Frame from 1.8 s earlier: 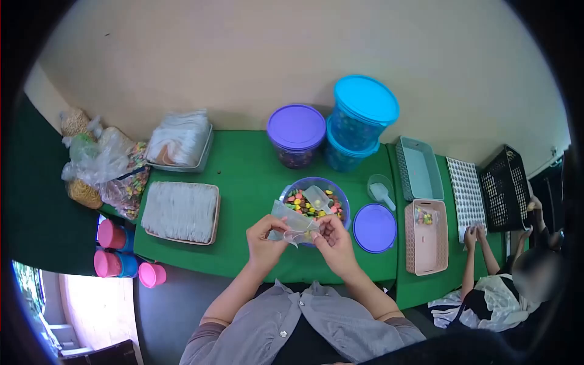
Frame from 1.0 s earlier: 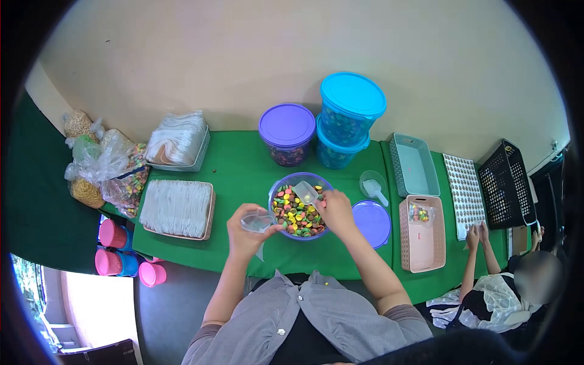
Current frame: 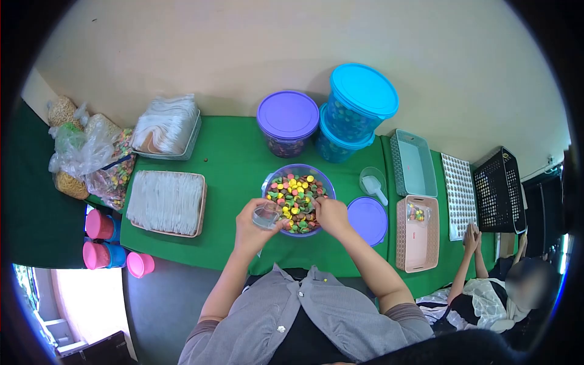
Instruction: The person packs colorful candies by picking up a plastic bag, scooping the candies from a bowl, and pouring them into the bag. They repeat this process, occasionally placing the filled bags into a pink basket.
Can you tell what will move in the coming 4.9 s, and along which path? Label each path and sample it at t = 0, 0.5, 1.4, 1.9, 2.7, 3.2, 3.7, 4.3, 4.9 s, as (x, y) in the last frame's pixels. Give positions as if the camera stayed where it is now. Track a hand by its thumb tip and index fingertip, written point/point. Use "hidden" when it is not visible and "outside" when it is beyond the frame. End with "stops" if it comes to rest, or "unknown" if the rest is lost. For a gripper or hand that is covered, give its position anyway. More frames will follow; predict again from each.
clear plastic scoop: (312, 208) (309, 198) (311, 206) (327, 193) (336, 176) (310, 198) (302, 200) (312, 195) (336, 211)
small clear zip bag: (266, 218) (256, 217) (253, 233) (279, 212) (287, 198) (267, 197) (267, 199) (263, 207) (288, 211)
left hand: (289, 222)/(270, 206) (271, 205)/(258, 198) (266, 226)/(256, 216) (302, 219)/(291, 192) (305, 203)/(288, 185) (280, 197)/(264, 182) (280, 198)/(265, 183) (277, 209)/(264, 189) (304, 221)/(287, 189)
right hand: (316, 204)/(319, 206) (308, 190)/(311, 187) (331, 194)/(326, 196) (354, 180)/(347, 182) (349, 167)/(348, 165) (317, 189)/(317, 189) (320, 191)/(317, 192) (335, 187)/(330, 189) (354, 215)/(356, 208)

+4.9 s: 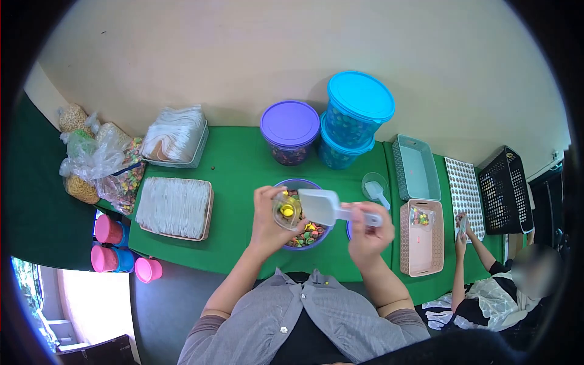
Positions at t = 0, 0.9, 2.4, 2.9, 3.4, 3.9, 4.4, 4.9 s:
clear plastic scoop: (328, 209) hidden (313, 217) stops
small clear zip bag: (287, 212) (313, 233) (368, 233) (364, 242) (399, 240) (417, 245) (407, 256) (407, 256)
left hand: (302, 221)/(284, 190) (312, 219)/(311, 214) (336, 225)/(338, 209) (355, 238)/(363, 233) (356, 233)/(366, 219) (204, 205)/(197, 198) (202, 216)/(198, 209) (195, 216)/(191, 213)
right hand: (345, 212)/(347, 205) (320, 220)/(321, 212) (382, 233)/(375, 223) (366, 236)/(367, 231) (423, 222)/(416, 219) (430, 250)/(433, 261) (315, 190)/(324, 170) (247, 204)/(243, 184)

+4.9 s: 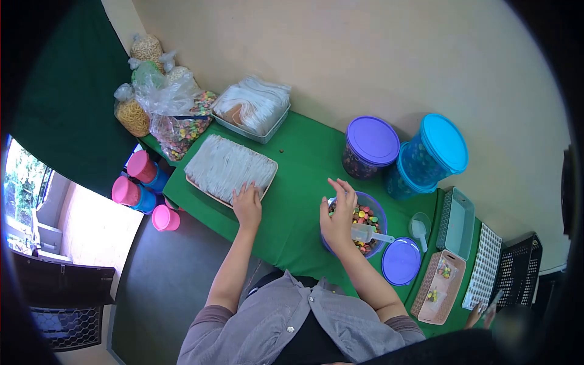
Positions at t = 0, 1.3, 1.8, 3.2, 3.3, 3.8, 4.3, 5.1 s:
clear plastic scoop: (368, 234) (368, 234) (368, 234) (370, 220) (370, 205) (350, 211) (354, 217) (363, 217)
small clear zip bag: hidden (376, 240) (361, 248) (308, 213) (311, 215) (316, 221) (315, 221) (325, 215)
left hand: (257, 191)/(254, 186) (372, 252)/(377, 240) (367, 263)/(385, 235) (327, 214)/(311, 193) (331, 217)/(317, 197) (334, 223)/(323, 209) (333, 221)/(322, 208) (337, 223)/(329, 206)
right hand: (327, 201)/(333, 182) (389, 260)/(397, 245) (372, 256)/(376, 245) (383, 233)/(383, 227) (385, 216)/(384, 213) (363, 222)/(363, 220) (360, 212)/(361, 210) (390, 216)/(382, 216)

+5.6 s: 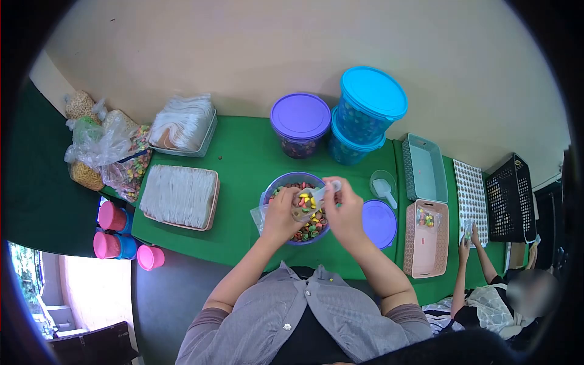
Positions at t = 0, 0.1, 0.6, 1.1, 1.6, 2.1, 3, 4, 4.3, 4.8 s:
clear plastic scoop: (315, 196) (310, 200) (319, 201) (314, 208) (303, 205) (310, 203) hidden (307, 206) stops
small clear zip bag: (287, 211) (288, 209) (263, 206) (257, 207) (253, 207) (282, 214) (297, 219) (352, 213) (385, 248) (431, 245)
left hand: (309, 216)/(299, 193) (311, 216)/(301, 194) (278, 203)/(262, 193) (270, 205)/(256, 195) (266, 204)/(250, 194) (299, 220)/(292, 196) (287, 203)/(285, 198) (349, 236)/(351, 209) (383, 241)/(391, 234) (378, 220)/(383, 218)
right hand: (326, 187)/(326, 182) (314, 200)/(316, 189) (333, 187)/(330, 189) (323, 198)/(320, 200) (326, 195)/(321, 196) (332, 190)/(328, 190) (315, 210)/(315, 199) (355, 238)/(361, 219) (404, 231)/(415, 219) (448, 247)/(442, 244)

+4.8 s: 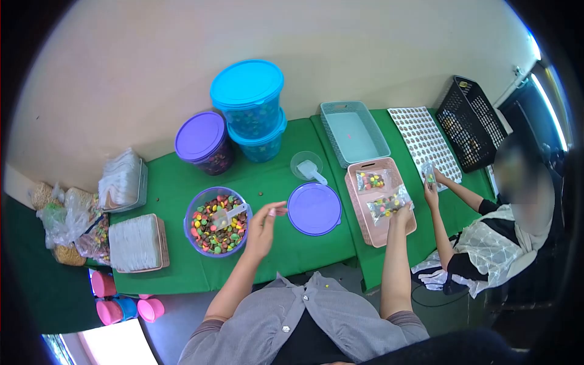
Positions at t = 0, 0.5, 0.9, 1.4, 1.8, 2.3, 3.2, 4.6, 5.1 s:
clear plastic scoop: (225, 216) (225, 216) (225, 216) (225, 216) (225, 216) (225, 216) hidden (217, 213) (204, 209)
small clear zip bag: (389, 205) (372, 209) stops
small clear zip bag: hidden hidden hidden (159, 241) (146, 241) (138, 253) (179, 254) (140, 250) (176, 239)
left hand: (273, 209)/(284, 204) (150, 254)/(148, 254) (149, 255)/(145, 247) (146, 256)/(145, 247) (127, 254)/(131, 244) (141, 253)/(132, 236) (195, 255)/(179, 243) (146, 242)/(122, 222) (187, 235)/(164, 221)
right hand: (409, 200)/(402, 199) (336, 174)/(344, 168) (149, 240)/(157, 232) (158, 241)/(163, 244) (144, 240)/(149, 242) (152, 240)/(154, 233) (185, 259)/(183, 231) (222, 211)/(220, 206) (210, 205)/(208, 205)

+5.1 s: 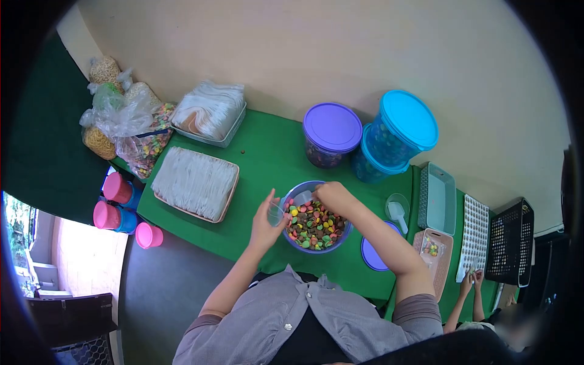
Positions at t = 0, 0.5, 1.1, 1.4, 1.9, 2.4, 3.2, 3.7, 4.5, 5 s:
clear plastic scoop: (305, 197) (312, 208) (320, 211) (314, 210) (334, 211) (338, 214) (342, 209) (339, 221) (325, 224) (313, 218)
small clear zip bag: (275, 215) (275, 216) (276, 221) (278, 219) (288, 215) (311, 222) (283, 204) (280, 210) (279, 210) (275, 208)
left hand: (289, 218)/(271, 190) (289, 217)/(276, 195) (289, 223)/(280, 201) (291, 222)/(282, 196) (299, 225)/(297, 196) (331, 234)/(331, 204) (296, 204)/(283, 185) (292, 209)/(280, 193) (291, 210)/(279, 193) (287, 208)/(274, 192)
right hand: (321, 200)/(317, 197) (325, 211)/(322, 211) (324, 205)/(322, 205) (333, 202)/(327, 206) (369, 208)/(361, 207) (371, 204)/(366, 203) (349, 210)/(350, 207) (348, 221)/(347, 220) (334, 223)/(334, 224) (328, 214)/(328, 215)

